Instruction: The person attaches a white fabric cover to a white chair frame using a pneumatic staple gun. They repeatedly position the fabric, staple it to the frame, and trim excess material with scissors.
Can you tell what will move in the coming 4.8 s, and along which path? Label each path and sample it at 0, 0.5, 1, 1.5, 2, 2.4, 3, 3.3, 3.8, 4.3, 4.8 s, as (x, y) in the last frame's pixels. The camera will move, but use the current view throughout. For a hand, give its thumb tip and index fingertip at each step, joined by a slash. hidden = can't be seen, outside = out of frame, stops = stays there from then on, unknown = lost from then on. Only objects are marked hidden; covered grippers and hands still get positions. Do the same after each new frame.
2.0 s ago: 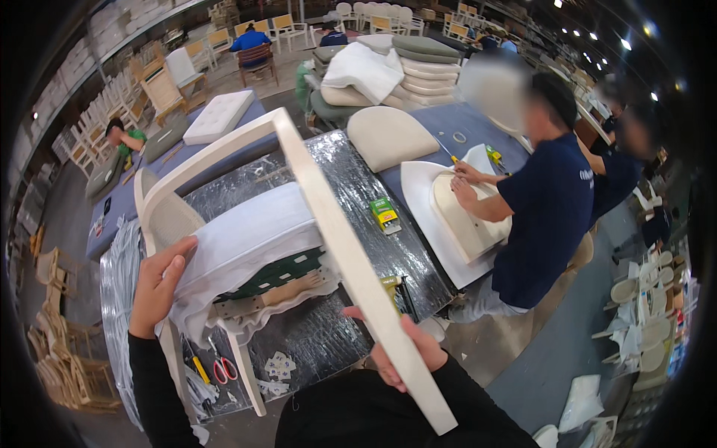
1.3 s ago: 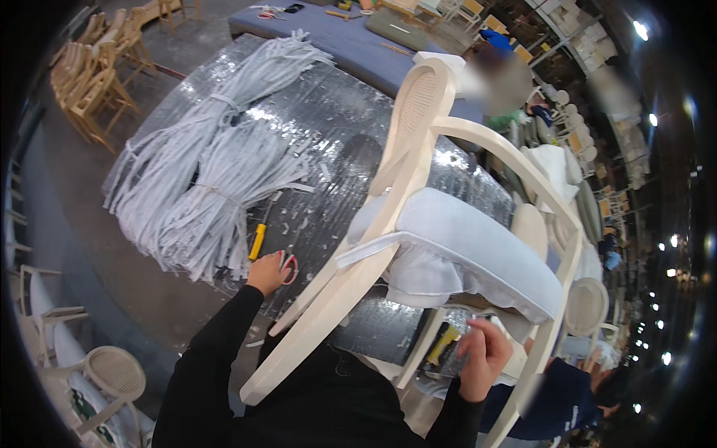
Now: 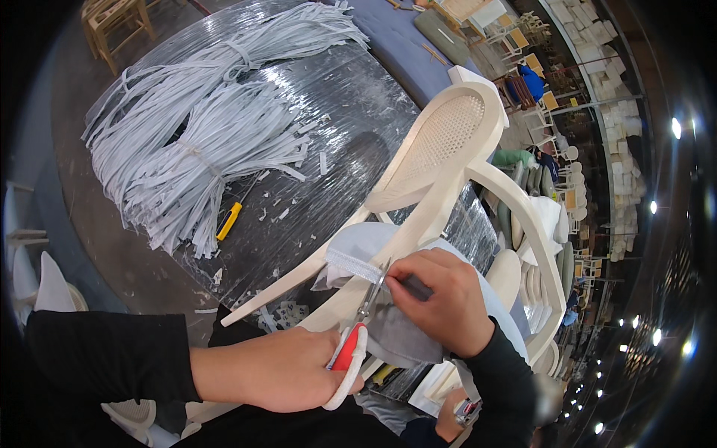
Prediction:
white fabric seat cover: (426, 291) (424, 285) (431, 297) (420, 305) (417, 313) (415, 312) (411, 309) (410, 312) (411, 311) (417, 307) (424, 308)
red and white scissors: (362, 319) (360, 326) (341, 307) (397, 279) (397, 311) (402, 318) (382, 275) (379, 270) (381, 288) (372, 332) (373, 322)
left hand: (352, 382)/(332, 367) (343, 383)/(330, 374) (363, 370)/(347, 371) (381, 290)/(367, 267) (374, 312)/(362, 301) (382, 326)/(365, 314) (376, 279)/(364, 272) (375, 279)/(364, 269) (384, 291)/(373, 285) (390, 360)/(387, 355) (393, 351)/(388, 344)
right hand: (396, 283)/(398, 276) (396, 282)/(398, 275) (391, 281)/(393, 275) (404, 277)/(398, 265) (401, 273)/(393, 262) (401, 271)/(394, 259) (399, 269)/(389, 255) (399, 282)/(395, 268) (409, 270)/(402, 260) (399, 262)/(399, 252) (403, 267)/(402, 259)

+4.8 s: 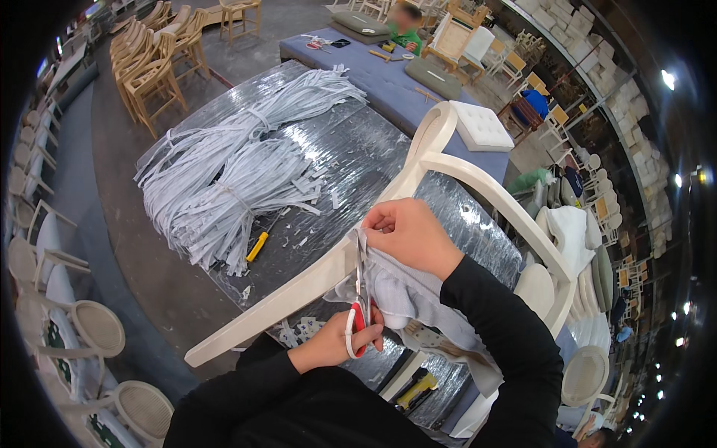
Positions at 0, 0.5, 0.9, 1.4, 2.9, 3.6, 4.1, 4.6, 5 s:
white fabric seat cover: (412, 291) (411, 290) (412, 291) (413, 291) (401, 296) (403, 295) (407, 294) (377, 253) (381, 244)
red and white scissors: (360, 299) (358, 303) (358, 301) (355, 303) (334, 223) (342, 233) (318, 258) (322, 286) (319, 275)
left hand: (381, 329)/(380, 327) (377, 335)/(380, 333) (376, 333)/(380, 333) (374, 334)/(376, 330) (345, 248)/(332, 230) (349, 247)/(336, 236) (347, 284)/(336, 271) (325, 345)/(314, 348) (314, 324)/(299, 330)
right hand: (367, 235)/(371, 234) (369, 235)/(371, 232) (369, 235)/(371, 233) (370, 233)/(370, 233) (365, 239)/(363, 234) (363, 239)/(357, 230) (373, 247)/(368, 239) (376, 260)/(375, 250) (383, 269)/(371, 251)

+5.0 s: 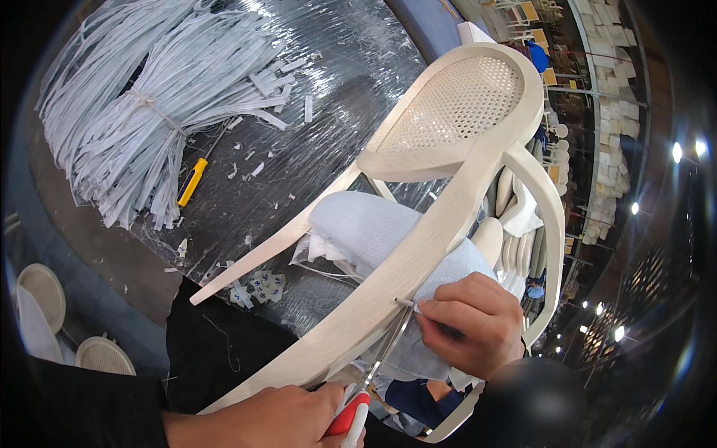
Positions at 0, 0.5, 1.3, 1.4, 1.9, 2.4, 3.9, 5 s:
white fabric seat cover: (431, 286) (429, 284) (432, 280) (430, 279) (441, 307) (487, 339) (487, 338) (484, 331)
red and white scissors: (367, 381) (368, 374) (221, 229) (218, 235) (235, 205) stops
left hand: (359, 429)/(330, 424) (353, 425)/(319, 427) (226, 260)/(214, 253) (218, 259)/(206, 249) (290, 251)/(302, 238) (408, 299)/(422, 289) (395, 290)/(414, 275) (388, 301)/(392, 297)
right hand: (426, 321)/(425, 307) (426, 325)/(423, 309) (424, 318)/(428, 313) (424, 319)/(426, 310) (447, 321)/(456, 294) (413, 316)/(433, 300) (414, 313)/(427, 301) (414, 322)/(424, 309)

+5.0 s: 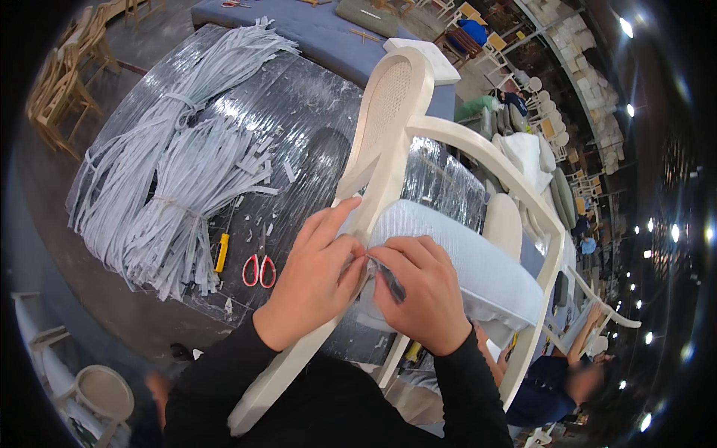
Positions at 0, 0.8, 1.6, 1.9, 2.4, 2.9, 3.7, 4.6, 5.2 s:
white wooden armchair: (426, 241) (426, 241) (426, 241) (426, 241) (426, 241) (426, 241) (423, 267) (448, 242) (442, 253)
white fabric seat cover: (448, 260) (425, 246) (416, 243) (414, 240) (411, 237) (411, 238) (440, 267) (462, 246) (462, 272)
yellow pneumatic staple gun: (416, 352) (416, 352) (416, 352) (416, 352) (416, 352) (416, 352) (416, 352) (423, 335) (389, 397)
left hand: (358, 264)/(356, 257) (363, 267)/(357, 237) (363, 271)/(360, 233) (361, 272)/(359, 234) (363, 276)/(359, 229) (365, 270)/(365, 220) (354, 259)/(346, 217) (367, 223)/(373, 198) (371, 253)/(361, 217)
right hand: (382, 272)/(380, 256) (385, 269)/(377, 255) (386, 274)/(376, 256) (390, 275)/(380, 254) (391, 274)/(381, 255) (388, 271)/(380, 253) (381, 379)/(363, 372) (438, 338)/(432, 330) (398, 396)/(402, 382)

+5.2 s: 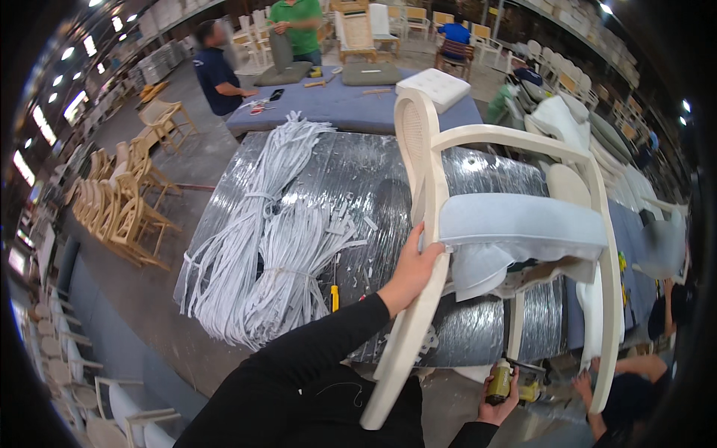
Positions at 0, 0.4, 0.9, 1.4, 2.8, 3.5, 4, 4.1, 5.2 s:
white wooden armchair: (504, 230) (497, 246) (513, 241) (503, 246) (509, 235) (506, 238) (502, 242) (501, 241) (494, 244)
white fabric seat cover: (518, 230) (515, 244) (517, 248) (506, 252) (514, 243) (511, 245) (508, 248) (508, 248) (498, 248)
yellow pneumatic staple gun: (510, 383) (492, 399) (407, 292) (440, 262) (461, 239) (459, 229) (456, 222) (454, 220) (455, 261)
left hand: (440, 244)/(427, 226) (440, 267)/(423, 243) (407, 276)/(419, 271) (420, 270)/(426, 247) (422, 261)/(477, 230) (416, 261)/(473, 207) (413, 243)/(473, 208) (414, 244)/(474, 210) (413, 255)/(452, 204)
right hand: (517, 378)/(518, 365) (455, 394)/(475, 374) (395, 331)/(418, 290) (401, 312)/(421, 284) (409, 303)/(419, 282) (407, 296)/(417, 276) (405, 291)/(416, 273) (406, 292)/(417, 273) (408, 304)/(418, 291)

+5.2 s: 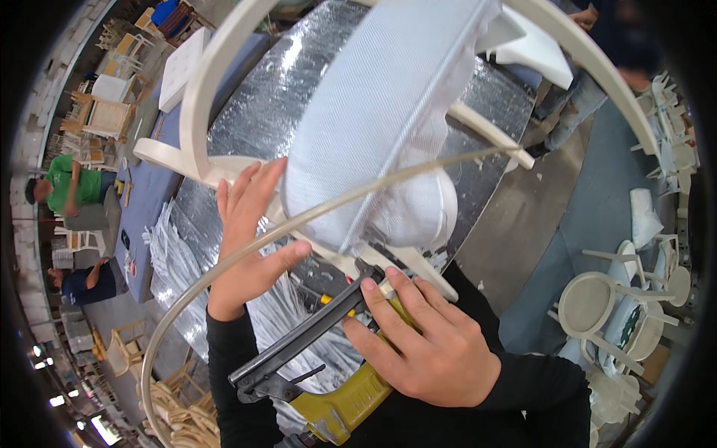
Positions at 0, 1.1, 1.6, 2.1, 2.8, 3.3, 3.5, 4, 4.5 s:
white wooden armchair: (370, 129) (356, 157) (365, 147) (357, 138) (312, 163) (339, 165) (360, 165) (363, 197) (365, 192)
white fabric seat cover: (379, 129) (360, 158) (370, 147) (381, 113) (329, 146) (356, 140) (374, 153) (365, 192) (364, 188)
yellow pneumatic staple gun: (334, 372) (343, 364) (334, 366) (540, 300) (517, 273) (484, 242) (473, 226) (448, 217) (447, 217)
left hand: (318, 260)/(277, 165) (335, 260)/(264, 157) (332, 261)/(280, 162) (368, 254)/(301, 179) (359, 261)/(311, 188) (335, 253)/(296, 182) (323, 247)/(295, 175) (321, 255)/(279, 168) (321, 248)/(280, 164)
right hand: (372, 339)/(362, 319) (362, 323)/(358, 305) (363, 318)/(359, 305) (514, 305)/(517, 275) (503, 265)/(496, 262) (490, 217)/(476, 213) (467, 208)/(455, 204) (422, 211)/(414, 223) (419, 212)/(411, 228)

